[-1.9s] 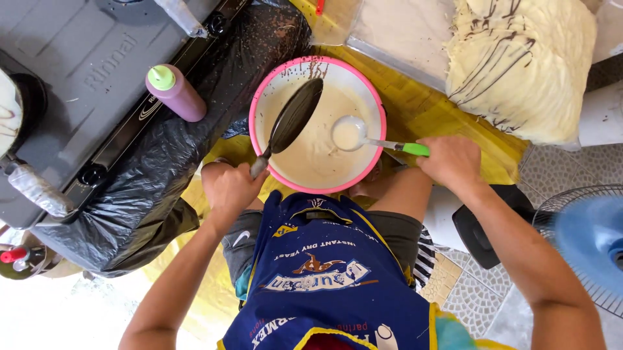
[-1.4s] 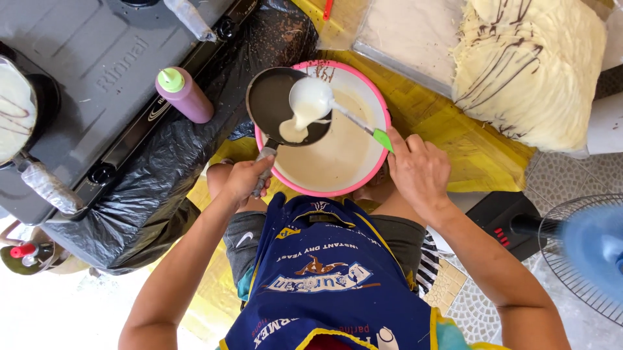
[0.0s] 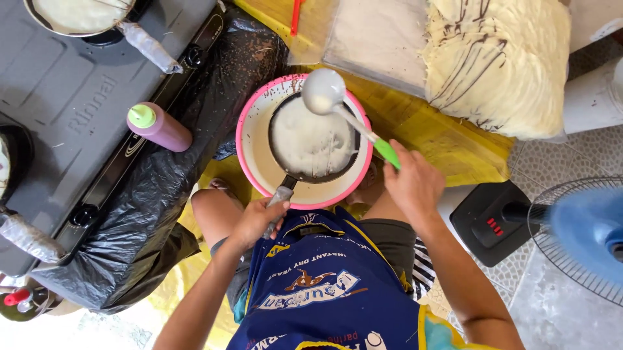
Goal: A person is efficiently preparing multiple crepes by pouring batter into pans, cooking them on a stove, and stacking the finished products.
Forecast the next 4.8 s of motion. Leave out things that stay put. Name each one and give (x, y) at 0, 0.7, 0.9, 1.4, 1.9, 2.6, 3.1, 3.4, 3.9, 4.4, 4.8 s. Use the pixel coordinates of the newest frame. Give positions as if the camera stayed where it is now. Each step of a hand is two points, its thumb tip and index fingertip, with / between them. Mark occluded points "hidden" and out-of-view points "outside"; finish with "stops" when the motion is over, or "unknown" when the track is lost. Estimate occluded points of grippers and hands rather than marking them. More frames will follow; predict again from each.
small frying pan with wrapped handle: (313, 138) (301, 139) (292, 149) (290, 138) (267, 128) outside (97, 5) stops
small frying pan with wrapped handle: (82, 14) (82, 14) (82, 14) (82, 14) outside outside outside outside outside outside outside
ladle with green handle: (352, 121) (343, 179) (341, 184) (356, 194) stops
left hand: (290, 203)/(284, 213) (259, 200)/(233, 213) (255, 199)/(239, 209) (249, 197)/(241, 203) (263, 182)/(261, 202) (138, 30)/(146, 43) (241, 129)/(276, 143) (248, 167)/(271, 174) (261, 180)/(282, 184) (267, 195)/(288, 196) (284, 202)/(299, 204)
right hand: (384, 165)/(389, 142) (363, 198)/(360, 192) (359, 199)/(358, 197) (333, 137)/(330, 129) (119, 27)/(121, 39) (398, 89)/(374, 87) (500, 70)/(518, 29) (498, 69)/(511, 29) (506, 68)/(518, 30) (505, 68)/(524, 22) (517, 13)/outside

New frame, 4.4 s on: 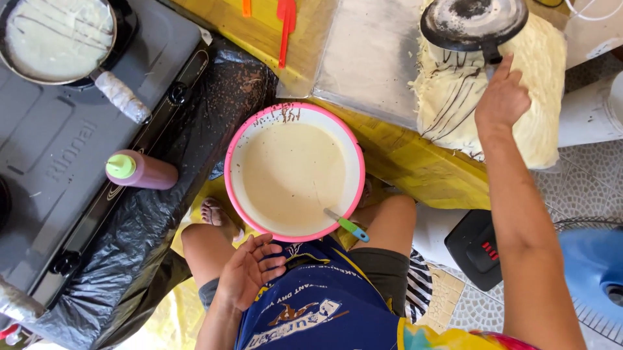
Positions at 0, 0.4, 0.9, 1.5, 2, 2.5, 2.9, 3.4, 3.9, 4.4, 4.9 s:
small frying pan with wrapped handle: (473, 21) (444, 18) (259, 52) (12, 295) (251, 214) (260, 206) (13, 264) (138, 217) (245, 188) (257, 185) (224, 179)
ladle with green handle: (348, 226) (348, 226) (348, 226) (348, 226) (348, 226) (348, 226) (348, 226) (344, 210) (339, 192) (313, 205) (279, 175)
purple squeeze bottle with green cap: (142, 170) (142, 170) (142, 170) (141, 162) (280, 193) (339, 225) (170, 167) (149, 176) (128, 184) stops
left hand: (250, 238)/(272, 237) (267, 247)/(284, 246) (280, 218)/(268, 192) (150, 333)/(153, 341) (261, 276)/(262, 287) (267, 271)/(269, 283) (146, 334)/outside (198, 310)/(203, 323) (241, 251)/(228, 271) (243, 235)/(241, 251) (220, 236)/(232, 252)
right hand: (494, 98)/(512, 54) (504, 46)/outside (324, 144)/(331, 147) (128, 188)/(149, 142) (290, 217)/(288, 182) (325, 248)/(332, 207) (166, 196)/(177, 145) (288, 212)/(289, 193) (373, 195)/(374, 194) (365, 226)/(362, 205) (352, 197)/(337, 183)

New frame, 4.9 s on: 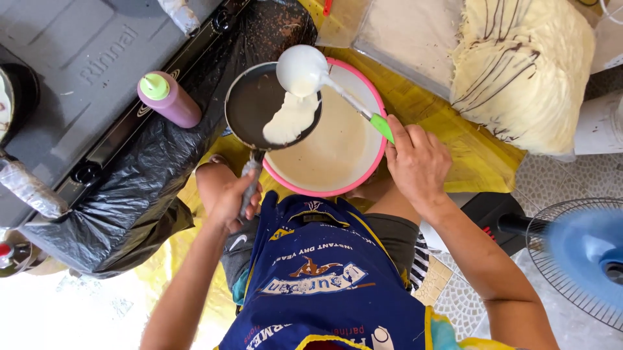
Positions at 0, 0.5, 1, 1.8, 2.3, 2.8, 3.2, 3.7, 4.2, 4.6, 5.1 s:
small frying pan with wrapped handle: (273, 106) (282, 78) (331, 138) (340, 133) (308, 127) (315, 135) (321, 129) (318, 131) (52, 76) outside hidden
small frying pan with wrapped handle: (6, 112) (6, 112) (6, 112) (6, 112) (6, 112) (6, 112) (6, 112) (6, 112) outside (237, 26) (534, 6)
ladle with green handle: (343, 95) (339, 124) (357, 129) (385, 120) (384, 137) (349, 178) (353, 182) (360, 186) (366, 189) stops
crepe with chocolate stripes: (4, 107) (4, 107) (4, 107) (4, 107) (4, 107) (4, 107) (4, 107) (4, 107) outside (242, 27) (395, 24)
left hand: (251, 171)/(260, 189) (290, 171)/(295, 182) (304, 183)/(296, 197) (303, 199)/(298, 212) (286, 190)/(264, 196) (273, 187)/(255, 195) (260, 184)/(260, 190) (260, 175)/(261, 183) (101, 150)/(120, 161) (7, 165)/(51, 167) (153, 213)/(197, 207)
right hand: (397, 139)/(389, 120) (399, 167)/(389, 149) (388, 169)/(392, 148) (419, 170)/(427, 150) (411, 174)/(417, 158) (365, 196)/(363, 189) (354, 192)/(362, 176) (58, 172)/(86, 176) outside (331, 132)/(296, 120) (510, 95)/(536, 66)

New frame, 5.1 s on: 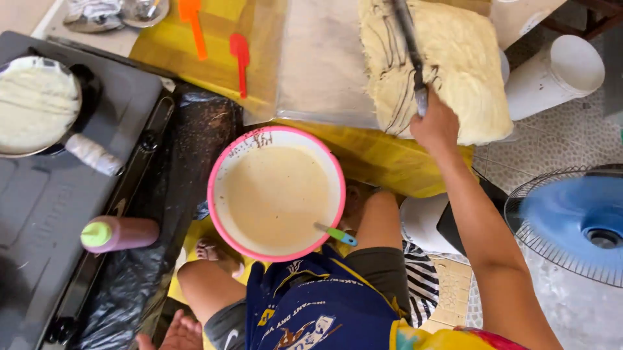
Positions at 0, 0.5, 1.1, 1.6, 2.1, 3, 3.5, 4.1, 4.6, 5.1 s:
small frying pan with wrapped handle: (406, 34) (406, 28) (98, 220) (76, 318) (248, 221) (152, 230) (72, 208) hidden hidden hidden
purple squeeze bottle with green cap: (121, 233) (121, 233) (116, 230) (113, 228) (250, 220) (199, 204) (160, 168) (150, 173) stops
crepe with chocolate stripes: (294, 92) (390, 50) (390, 50) (390, 50) (390, 50) (390, 50) (390, 50) (390, 50) (391, 55) (394, 27)
left hand: (137, 337)/(181, 311) (165, 310)/(198, 299) (244, 274)/(229, 263) outside (252, 305)/(257, 315) (176, 320)/(189, 326) (106, 275)/(132, 269) (305, 112)/(294, 96) (377, 38)/(376, 23) (381, 15)/(377, 12)
right hand: (418, 114)/(429, 82) (445, 87)/(449, 55) (223, 246)/(211, 291) (101, 254)/(112, 210) (265, 236)/(262, 210) (181, 227)/(180, 172) (142, 199)/(163, 154) (405, 23)/(406, 20) (396, 19)/(397, 18) (417, 4)/outside

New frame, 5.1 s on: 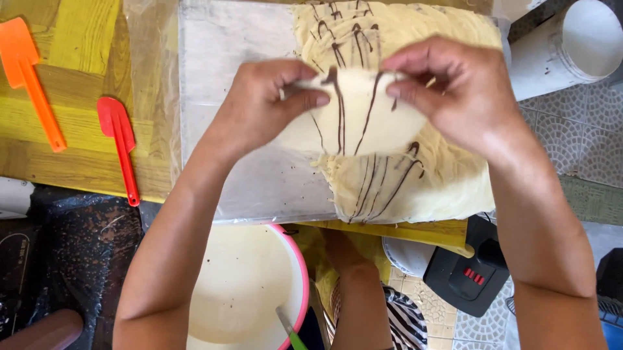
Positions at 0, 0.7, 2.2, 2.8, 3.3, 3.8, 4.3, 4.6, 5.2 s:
ladle with green handle: (291, 331) (291, 331) outside outside outside outside outside outside outside
crepe with chocolate stripes: (352, 112) (349, 93) hidden hidden hidden hidden hidden hidden hidden
left hand: (326, 98)/(320, 93) (237, 298)/(212, 265) outside outside outside outside outside outside outside
right hand: (389, 84)/(385, 64) (423, 186)/(423, 177) outside outside outside outside outside outside outside

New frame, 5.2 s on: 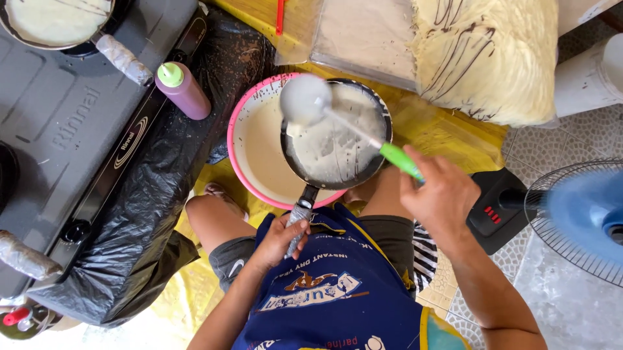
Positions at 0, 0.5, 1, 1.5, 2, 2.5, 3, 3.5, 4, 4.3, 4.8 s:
small frying pan with wrapped handle: (56, 19) (56, 19) (56, 19) (56, 19) (56, 19) (56, 19) outside outside outside outside outside
small frying pan with wrapped handle: (336, 134) (335, 127) (344, 140) (307, 137) (304, 145) (292, 141) (295, 120) outside outside outside outside
ladle with green handle: (352, 129) (345, 134) (348, 129) (382, 129) (340, 182) (346, 186) (350, 187) stops
left hand: (306, 221)/(307, 231) (304, 214)/(302, 223) (299, 214)/(301, 231) (275, 213)/(262, 224) (251, 211)/(241, 216) (271, 203)/(259, 212) (281, 196)/(282, 205) (102, 75)/(121, 96) (89, 59)/(119, 71) (111, 110)/(98, 135) (203, 183)/(194, 200)
right hand: (408, 169)/(408, 149) (403, 171)/(403, 155) (399, 169)/(400, 154) (413, 174)/(424, 160) (357, 202)/(354, 191) (341, 171)/(348, 181) (109, 71)/(142, 48) outside (401, 90)/(379, 83) (462, 83)/(473, 73) (507, 58)/(516, 23)

